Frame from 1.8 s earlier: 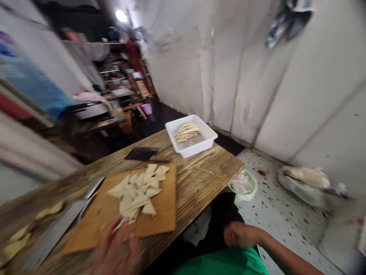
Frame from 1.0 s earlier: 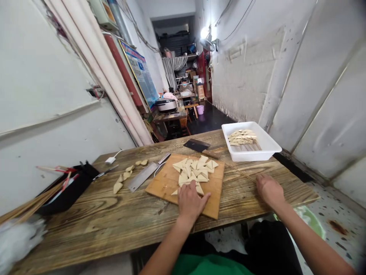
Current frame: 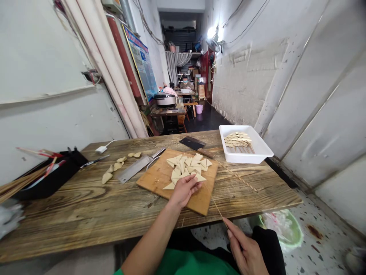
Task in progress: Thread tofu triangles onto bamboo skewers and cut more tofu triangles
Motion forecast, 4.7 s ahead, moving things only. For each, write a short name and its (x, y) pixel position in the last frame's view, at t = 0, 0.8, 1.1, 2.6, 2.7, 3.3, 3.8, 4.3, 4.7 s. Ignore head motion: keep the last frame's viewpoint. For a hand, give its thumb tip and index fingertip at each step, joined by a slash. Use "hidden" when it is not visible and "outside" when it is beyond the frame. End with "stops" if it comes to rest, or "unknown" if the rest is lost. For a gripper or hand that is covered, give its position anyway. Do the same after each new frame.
bamboo skewer: (218, 209) (214, 207) (214, 207) (215, 208) (215, 208) (216, 208) (220, 196) (217, 205) (217, 207)
tofu triangle: (200, 177) (200, 180) (200, 179) (206, 185) (206, 186) (212, 193) (224, 207) (221, 215) (222, 217)
tofu triangle: hidden hidden hidden hidden hidden (189, 188) (189, 188) (193, 188) (197, 190)
left hand: (198, 178)/(197, 176) (197, 179)/(195, 178) (197, 180)/(195, 179) (203, 182)/(204, 181) (204, 183)/(204, 182) (209, 189)/(210, 190) (210, 198)/(211, 192) (195, 190)/(193, 189) (196, 193)/(196, 190)
right hand: (229, 237)/(221, 218) (228, 236)/(220, 219) (228, 237)/(220, 220) (227, 241)/(220, 222) (227, 241)/(220, 222) (227, 236)/(220, 219) (228, 220)/(221, 218) (226, 228)/(218, 223) (226, 231)/(219, 225)

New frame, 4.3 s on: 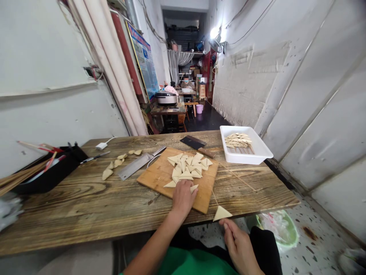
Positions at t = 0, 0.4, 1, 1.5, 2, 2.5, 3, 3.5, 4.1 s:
bamboo skewer: (217, 204) (217, 206) (219, 205) (220, 206) (212, 211) (212, 211) (211, 211) (213, 212) (215, 212)
tofu triangle: (221, 213) (222, 216) (224, 215) (225, 216) (219, 222) (218, 222) (218, 224) stops
tofu triangle: (194, 187) (197, 189) (197, 189) (198, 187) (195, 180) (197, 182) (199, 185) (203, 190) (208, 194)
left hand: (196, 189)/(194, 188) (196, 192)/(196, 189) (194, 192)/(196, 188) (197, 190)/(201, 184) (195, 178)/(195, 178) (196, 180)/(198, 180) (198, 181)/(200, 181) (203, 185)/(204, 186) (208, 190)/(210, 190)
right hand: (226, 226)/(218, 222) (226, 229)/(218, 224) (228, 228)/(221, 223) (229, 229)/(221, 224) (223, 237)/(215, 231) (223, 236)/(214, 231) (222, 238)/(215, 233) (223, 239)/(215, 235) (225, 239)/(216, 236)

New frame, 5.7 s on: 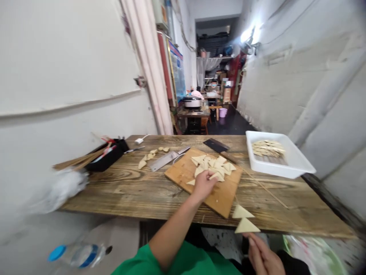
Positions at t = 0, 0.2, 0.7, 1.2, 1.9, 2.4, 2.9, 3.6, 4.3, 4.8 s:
bamboo skewer: (239, 208) (234, 212) (234, 211) (235, 211) (235, 213) (236, 212) (237, 210) (238, 203) (236, 203) (237, 200)
tofu triangle: (246, 226) (242, 229) (242, 230) (243, 231) (243, 233) (243, 232) (243, 229) (241, 210) (239, 212) (242, 210)
tofu triangle: (241, 212) (236, 214) (236, 216) (238, 217) (237, 218) (238, 218) (239, 215) (238, 198) (234, 196) (235, 192)
tofu triangle: (215, 176) (223, 181) (224, 182) (227, 183) (229, 187) (232, 190) (233, 191) (232, 182) (230, 183) (233, 183)
left hand: (219, 178)/(218, 177) (222, 182)/(220, 178) (221, 182)/(219, 181) (224, 183)/(221, 181) (227, 183)/(228, 184) (231, 186)/(232, 188) (232, 188)/(233, 190) (233, 189)/(235, 191) (237, 198)/(238, 199) (246, 211)/(246, 212)
right hand: (250, 247)/(242, 236) (247, 245)/(237, 236) (247, 246)/(237, 238) (249, 247)/(239, 239) (248, 248)/(237, 240) (247, 248)/(238, 241) (247, 245)/(238, 235) (245, 224)/(237, 219) stops

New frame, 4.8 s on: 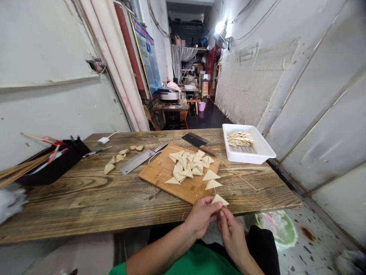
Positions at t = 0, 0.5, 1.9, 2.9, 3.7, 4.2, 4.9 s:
bamboo skewer: (214, 192) (215, 192) (247, 139) hidden hidden hidden hidden
bamboo skewer: (240, 176) (240, 176) (240, 176) (234, 172) (236, 175) (211, 196) (204, 200)
tofu triangle: (219, 200) (219, 200) (245, 138) hidden hidden hidden hidden
tofu triangle: (213, 184) (212, 185) (240, 136) hidden hidden hidden hidden
tofu triangle: (210, 176) (210, 176) (235, 133) hidden hidden hidden hidden
left hand: (222, 201)/(223, 202) (221, 200)/(221, 199) (178, 185)/(176, 176) (186, 178)/(185, 170) (193, 177)/(193, 172) (190, 177)/(190, 175) (189, 175)/(189, 175)
right hand: (221, 214)/(214, 211) (219, 217)/(214, 215) (253, 144)/(254, 147) (245, 179)/(245, 182) (246, 182)/(246, 184) (220, 223)/(214, 210) (221, 227)/(211, 213)

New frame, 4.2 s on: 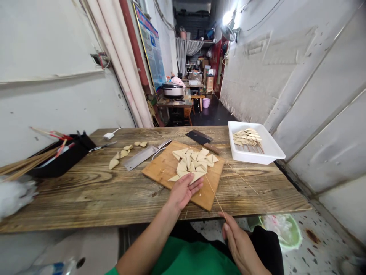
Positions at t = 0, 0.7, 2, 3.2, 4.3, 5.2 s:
bamboo skewer: (216, 197) (209, 201) (210, 203) (211, 203) (216, 205) (217, 197)
tofu triangle: (197, 176) (197, 175) (200, 179) (204, 183) (214, 193) (216, 197)
left hand: (194, 176)/(194, 174) (193, 175)/(193, 174) (198, 176)/(198, 176) (201, 178)/(204, 176) (211, 187)/(214, 189) (184, 177)/(185, 173)

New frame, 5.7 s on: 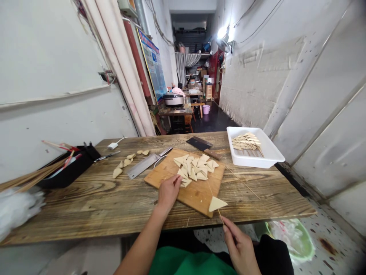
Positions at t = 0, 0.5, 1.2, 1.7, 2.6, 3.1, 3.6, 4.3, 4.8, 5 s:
bamboo skewer: (216, 202) (208, 202) (204, 209) (205, 209) (208, 208) (210, 208) (213, 210) (214, 209) (216, 210) (217, 211)
tofu triangle: (217, 204) (210, 207) (206, 212) (207, 211) (210, 210) (210, 209) (213, 207) (214, 203) (216, 204) (219, 207)
tofu triangle: (182, 180) (184, 182) (192, 185) (194, 185) (203, 189) (206, 191) (211, 195) (208, 191) stops
left hand: (181, 178)/(182, 176) (186, 180)/(186, 176) (191, 183)/(192, 183) (193, 184)/(194, 183) (203, 187)/(204, 190) (204, 188)/(207, 185) (210, 191)/(212, 191) (212, 197)/(214, 198) (214, 197)/(217, 199) (217, 200)/(219, 201)
right hand: (224, 229)/(219, 217) (222, 234)/(214, 220) (218, 237)/(210, 224) (219, 238)/(211, 225) (221, 237)/(214, 224) (221, 237)/(213, 222) (221, 234)/(215, 219) (221, 227)/(214, 219) stops

